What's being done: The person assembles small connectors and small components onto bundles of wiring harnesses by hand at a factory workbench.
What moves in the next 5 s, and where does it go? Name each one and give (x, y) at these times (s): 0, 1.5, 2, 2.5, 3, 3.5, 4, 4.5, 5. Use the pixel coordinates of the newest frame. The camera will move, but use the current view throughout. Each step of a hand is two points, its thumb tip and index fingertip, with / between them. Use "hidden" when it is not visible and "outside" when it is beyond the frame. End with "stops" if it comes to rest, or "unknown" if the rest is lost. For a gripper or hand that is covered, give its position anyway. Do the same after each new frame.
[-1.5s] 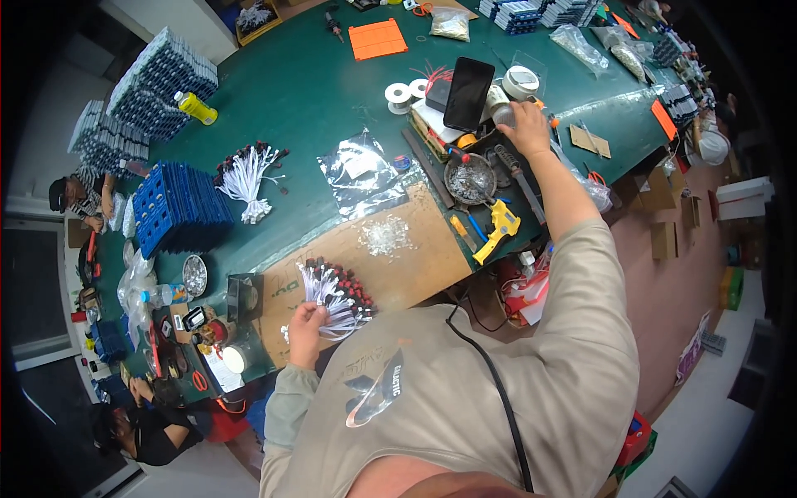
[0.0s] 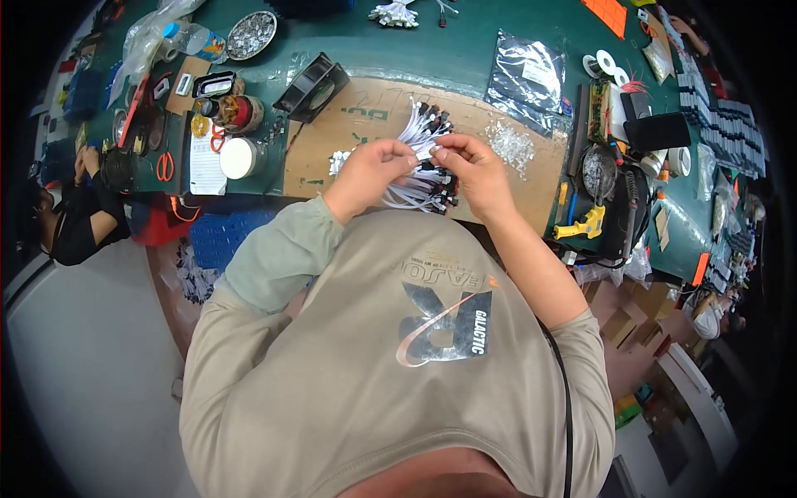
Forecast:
left hand: (412, 161)/(415, 161) (410, 168)/(411, 168) (410, 172)/(412, 173) (407, 177)/(407, 180) (405, 171)/(407, 172) (402, 169)/(407, 169) (400, 172)/(404, 168) (380, 125)/(382, 125) (382, 88)/(374, 76)
right hand: (442, 152)/(437, 144) (432, 163)/(425, 161) (430, 168)/(424, 165) (424, 171)/(420, 167) (421, 161)/(418, 160) (420, 163)/(413, 159) (416, 168)/(411, 163) (442, 153)/(437, 144) (490, 167)/(489, 160)

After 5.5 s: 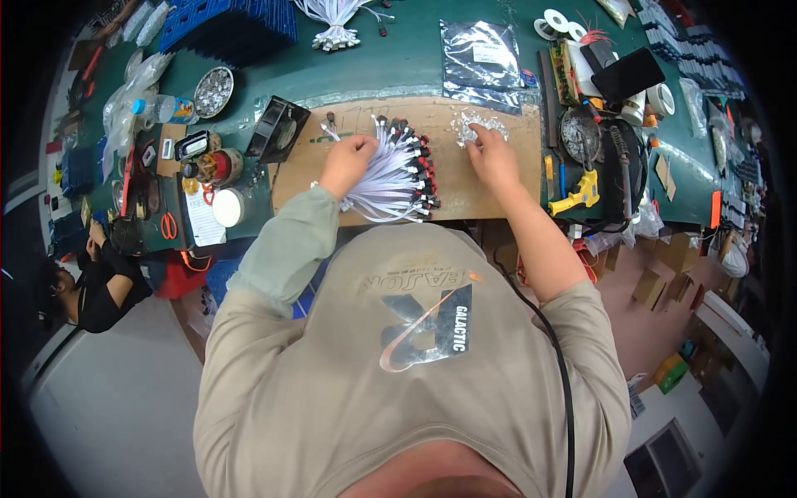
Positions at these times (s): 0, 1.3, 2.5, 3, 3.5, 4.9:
bundle of white wiring harnesses: (386, 176) (379, 186) (392, 194) stops
left hand: (376, 145)/(375, 148) (368, 140)/(368, 141) (384, 161)/(389, 159) stops
right hand: (473, 148)/(472, 130) (402, 164)/(403, 157) (402, 138)/(397, 133) (403, 148)/(397, 144) (403, 147)/(398, 147) (397, 153)/(393, 155)

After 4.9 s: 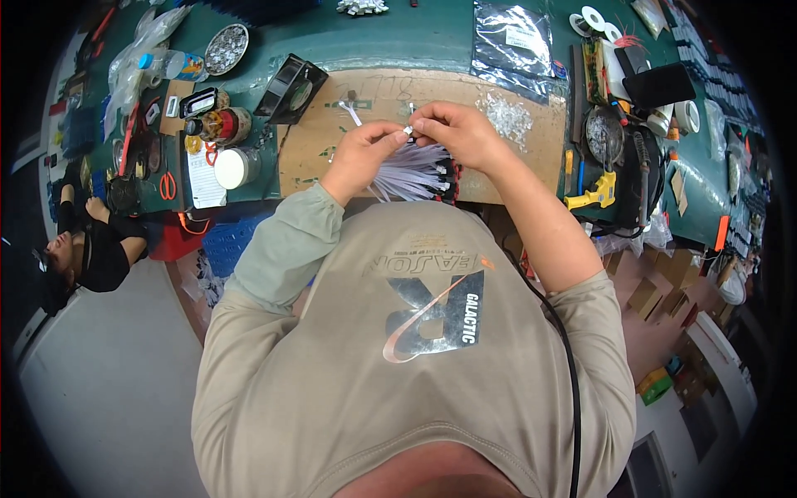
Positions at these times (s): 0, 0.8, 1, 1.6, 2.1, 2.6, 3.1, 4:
left hand: (403, 138)/(406, 136) (401, 139)/(403, 139) (397, 137)/(401, 136) (398, 139)/(401, 138) (395, 134)/(399, 134) (359, 85)/(357, 84) (414, 127)/(405, 126) (396, 109)/(396, 115)
right hand: (418, 125)/(412, 127) (416, 124)/(411, 128) (416, 124)/(409, 126) (413, 129)/(408, 129) (411, 121)/(405, 122) (481, 88)/(480, 81) (485, 108)/(485, 97) (426, 126)/(424, 118)

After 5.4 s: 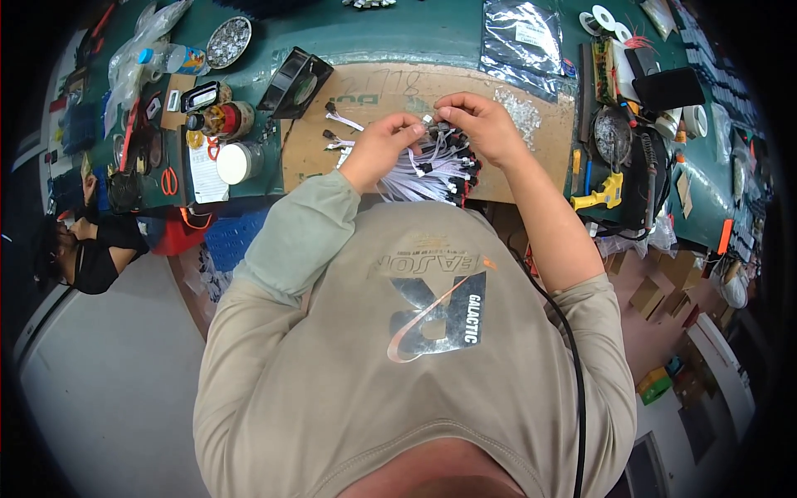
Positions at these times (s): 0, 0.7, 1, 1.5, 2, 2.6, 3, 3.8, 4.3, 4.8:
left hand: (420, 131)/(423, 136) (423, 130)/(427, 132) (423, 129)/(426, 130) (423, 130)/(427, 130) (421, 127)/(425, 126) (418, 129)/(421, 131) (404, 114)/(402, 101) (390, 111)/(373, 100) (403, 112)/(391, 89) (415, 120)/(409, 110)
right hand: (444, 112)/(439, 109) (440, 115)/(435, 115) (439, 114)/(435, 115) (437, 117)/(434, 117) (436, 116)/(431, 117) (430, 117)/(426, 119) (472, 87)/(467, 83) (488, 109)/(490, 103) (492, 107)/(491, 101) (473, 103)/(471, 95)

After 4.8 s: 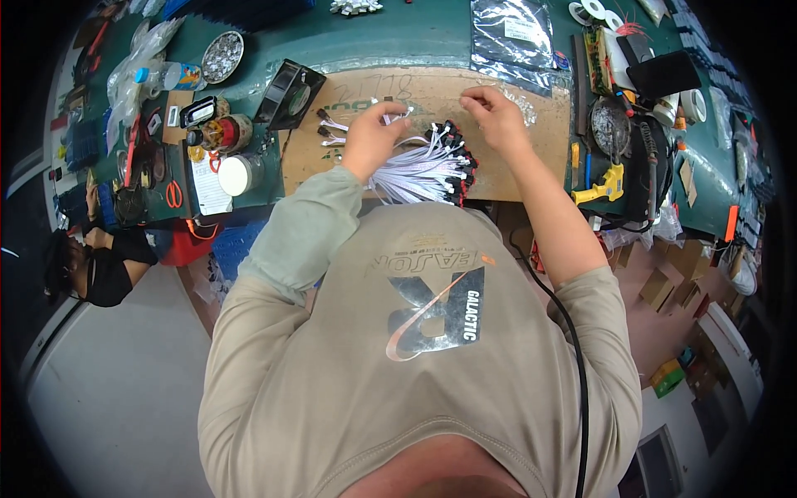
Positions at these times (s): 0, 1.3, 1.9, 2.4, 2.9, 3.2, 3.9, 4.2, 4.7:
left hand: (410, 123)/(403, 114) (405, 124)/(407, 116) (412, 130)/(412, 129) (414, 132)/(414, 132) (414, 135)/(414, 135) (410, 138)/(410, 136) (391, 132)/(393, 125) (424, 148)/(430, 139) (401, 136)/(412, 132)
right hand: (466, 103)/(464, 95) (436, 121)/(430, 112) (431, 113)/(425, 110) (430, 119)/(423, 114) (428, 126)/(421, 120) (422, 128)/(413, 122) (477, 101)/(479, 90) (476, 103)/(479, 95) (462, 106)/(465, 102)

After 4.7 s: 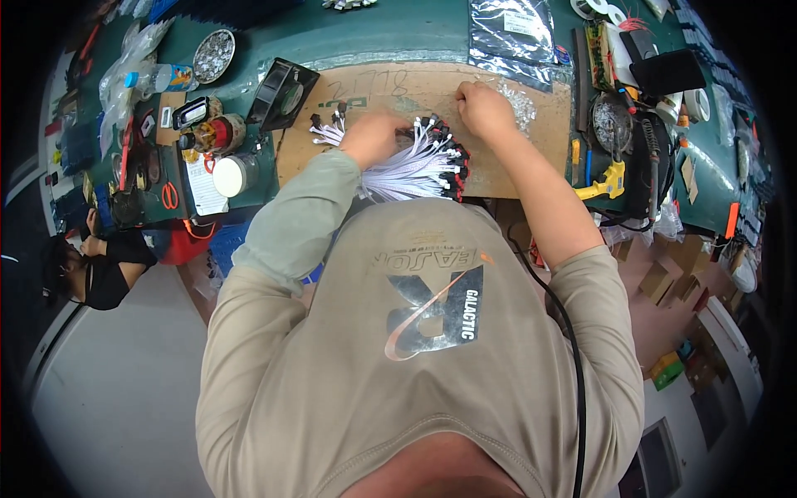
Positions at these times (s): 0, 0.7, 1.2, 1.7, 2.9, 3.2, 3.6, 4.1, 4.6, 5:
left hand: (397, 133)/(408, 128) (393, 114)/(398, 110) (392, 110)/(394, 109) (407, 124)/(410, 123) (407, 126)/(411, 124) (408, 129)/(411, 126) (406, 127)/(408, 125) (408, 127)/(411, 128) (402, 122)/(402, 121) (384, 120)/(382, 100)
right hand: (459, 100)/(462, 96) (425, 135)/(412, 126) (436, 126)/(427, 116) (426, 106)/(421, 105) (418, 115)/(411, 111) (419, 119)/(412, 114) (421, 113)/(417, 115) (417, 117)/(414, 122) (417, 107)/(412, 111) (465, 96)/(465, 83)

